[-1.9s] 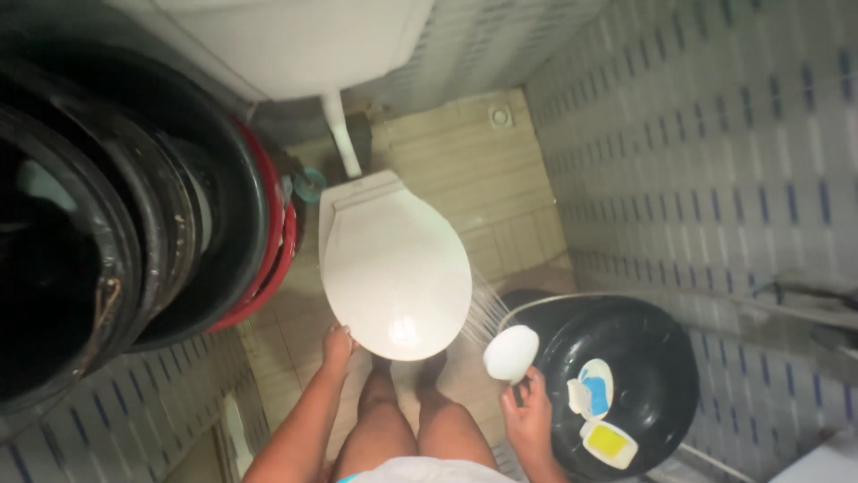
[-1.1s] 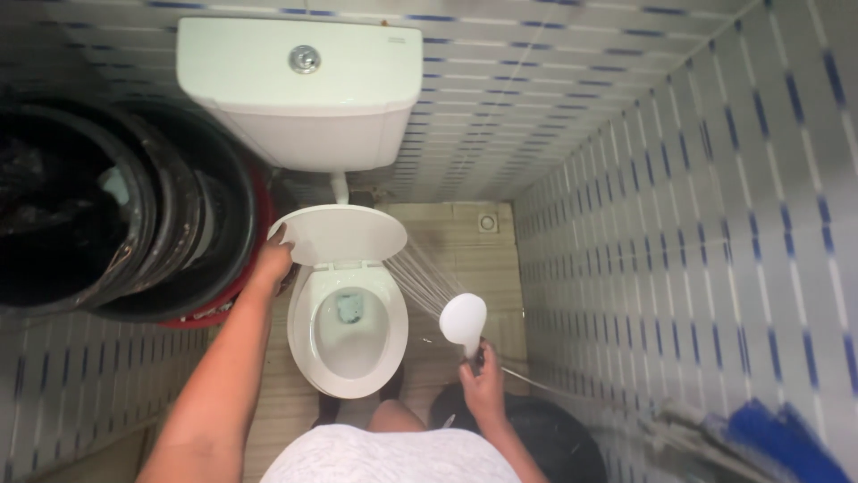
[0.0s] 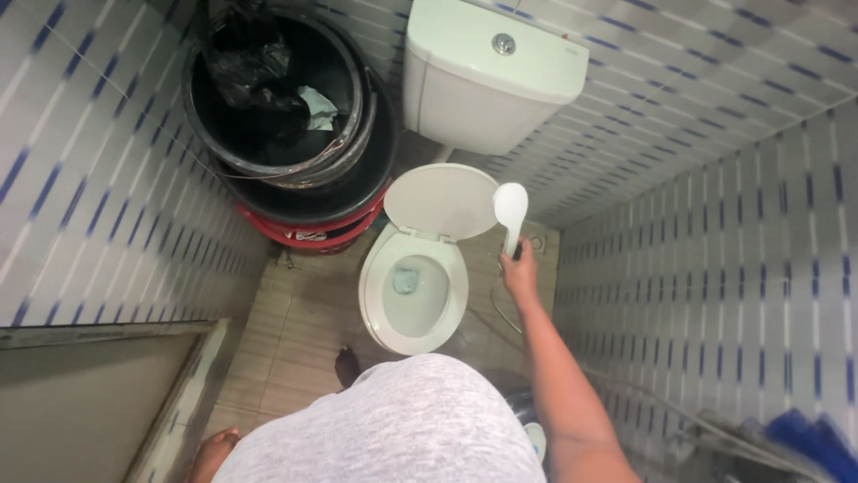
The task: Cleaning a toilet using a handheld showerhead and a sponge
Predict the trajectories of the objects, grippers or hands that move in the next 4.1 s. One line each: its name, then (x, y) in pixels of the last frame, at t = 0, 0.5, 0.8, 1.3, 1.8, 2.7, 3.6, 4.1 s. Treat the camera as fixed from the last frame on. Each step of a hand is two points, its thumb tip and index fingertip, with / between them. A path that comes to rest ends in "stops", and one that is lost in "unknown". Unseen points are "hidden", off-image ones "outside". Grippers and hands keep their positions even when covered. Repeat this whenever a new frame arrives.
white handheld showerhead: (511, 211) (491, 217) (489, 212) (511, 218) (527, 215) (444, 236) (464, 269) (446, 310)
left hand: (236, 434)/(236, 429) (214, 430)/(219, 425) (247, 423)/(251, 418) (266, 436)/(270, 434) (276, 409)/(275, 405) (271, 429)/(270, 427) (277, 422)/(275, 419) (278, 434)/(280, 431)
right hand: (503, 256)/(513, 240) (494, 260)/(501, 246) (500, 256)/(509, 242) (526, 258)/(534, 240) (530, 258)/(541, 240) (483, 259)/(480, 244) (499, 295)/(496, 283) (484, 318)/(474, 305)

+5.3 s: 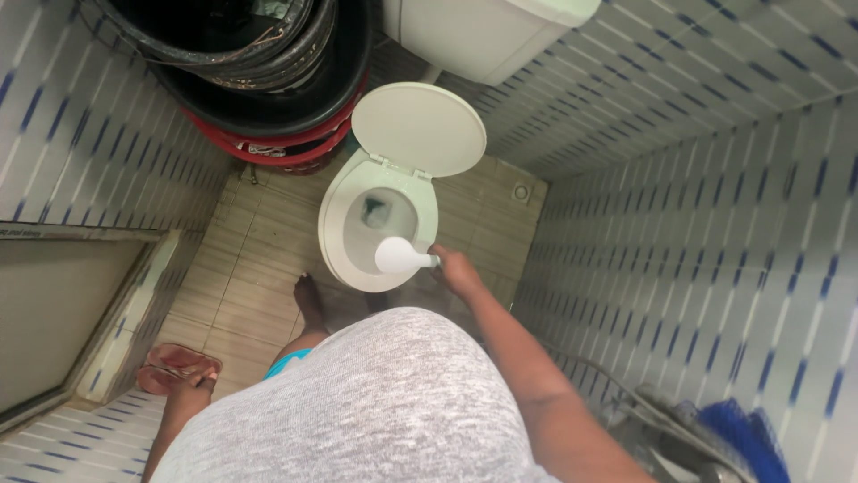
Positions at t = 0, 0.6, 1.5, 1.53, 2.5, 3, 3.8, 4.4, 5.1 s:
white handheld showerhead: (399, 256) (402, 259) (434, 301) (436, 301) (472, 285) (486, 244) (492, 202) (490, 216) (502, 241)
white toilet seat: (378, 225) (378, 225) (378, 225) (378, 225) (378, 225) (378, 225) (414, 136) (419, 149) (436, 126)
left hand: (214, 376)/(215, 371) (188, 337)/(187, 333) (179, 282)/(179, 281) (178, 283)/(178, 281) (232, 298)/(231, 296) (351, 221)/(349, 221) (408, 203)/(396, 200) (409, 205)/(399, 203) (444, 174)/(422, 161)
right hand: (432, 270)/(429, 256) (433, 278)/(432, 259) (464, 320)/(470, 301) (465, 319)/(471, 301) (505, 295)/(508, 281) (513, 250)/(514, 235) (510, 193)/(507, 186) (510, 212)/(507, 202) (519, 246)/(522, 234)

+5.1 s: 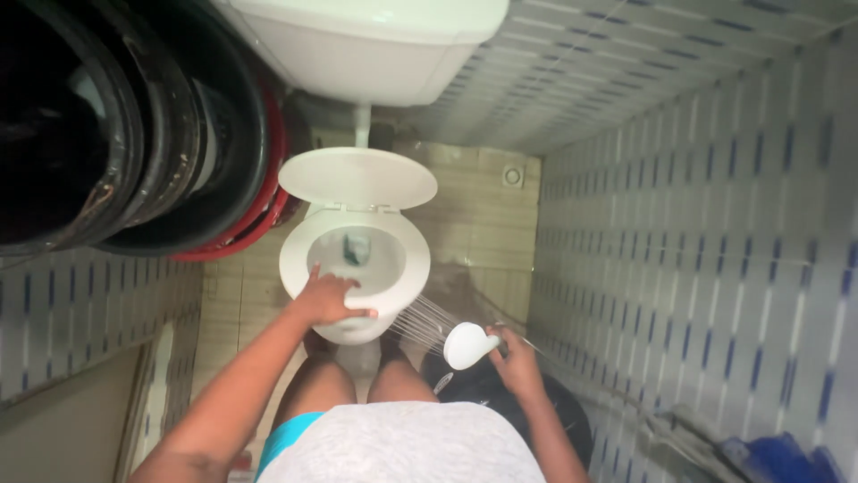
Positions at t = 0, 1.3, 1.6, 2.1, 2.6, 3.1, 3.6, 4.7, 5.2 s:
white handheld showerhead: (469, 345) (485, 291) (484, 287) (491, 286) (478, 313) (448, 304) (446, 298) (443, 312) (425, 347)
white toilet seat: (355, 263) (371, 247) stops
left hand: (377, 314)/(359, 287) (244, 379)/(245, 368) (230, 408)/(231, 399) (236, 438)/(236, 429) (247, 430)/(248, 421) (245, 446)/(245, 437) (250, 456)/(251, 447) stops
right hand: (489, 347)/(489, 331) (497, 332)/(504, 311) (501, 330)/(505, 309) (505, 331)/(513, 310) (498, 343)/(504, 322) (470, 334)/(476, 313) (467, 327)/(471, 306) (472, 340)/(476, 320) (461, 364)/(458, 346)

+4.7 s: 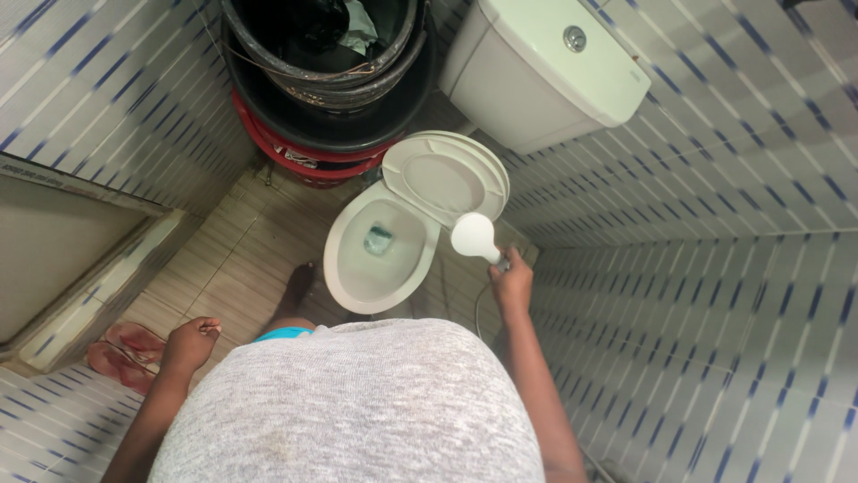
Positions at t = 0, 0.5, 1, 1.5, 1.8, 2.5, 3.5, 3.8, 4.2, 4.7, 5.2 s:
white handheld showerhead: (476, 237) (446, 265) (441, 271) (475, 269) (481, 255) (470, 238) (430, 270) (420, 281) (426, 278) (417, 287) (388, 261)
left hand: (217, 328)/(218, 323) (216, 329)/(217, 323) (215, 329)/(216, 324) (222, 321)/(222, 315) (220, 322)/(220, 317) (218, 321)/(219, 316) (208, 301)/(210, 295) (206, 289)/(207, 285) (202, 250)/(205, 246) (194, 224)/(194, 222) (187, 175)/(192, 176)
right hand: (493, 267)/(501, 252) (472, 287)/(475, 272) (469, 294)/(472, 280) (498, 296)/(503, 284) (506, 277)/(511, 266) (496, 259)/(501, 245) (460, 293)/(460, 279) (451, 297)/(454, 286) (460, 295)/(460, 285) (444, 312)/(451, 293) (411, 281)/(416, 266)

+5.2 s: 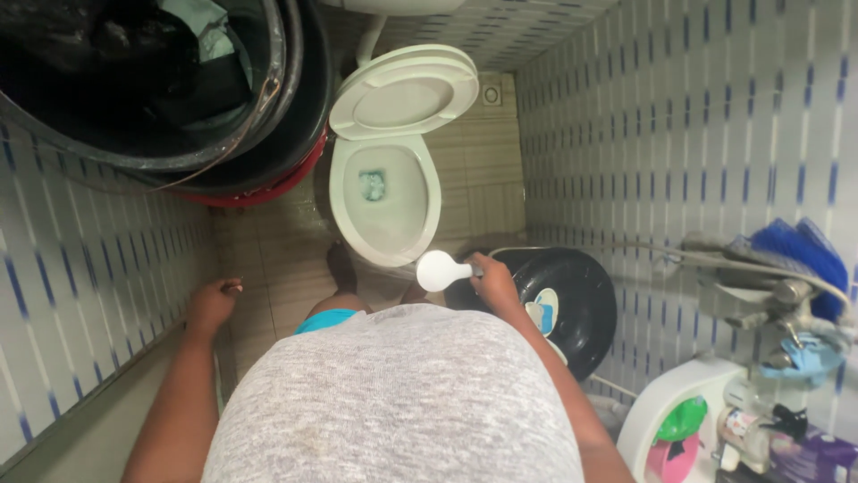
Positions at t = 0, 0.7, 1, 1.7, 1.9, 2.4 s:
white handheld showerhead: (441, 271) (433, 224) (430, 249) (488, 199) (484, 192) (479, 185)
left hand: (233, 289)/(237, 286) (228, 292)/(233, 287) (234, 292)/(237, 288) (273, 313)/(270, 309) (302, 326)/(296, 322) (327, 342)/(321, 337)
right hand: (471, 278)/(468, 261) (464, 241)/(466, 228) (462, 257)/(465, 234) (496, 233)/(506, 217) (494, 225)/(501, 210) (490, 220)/(496, 204)

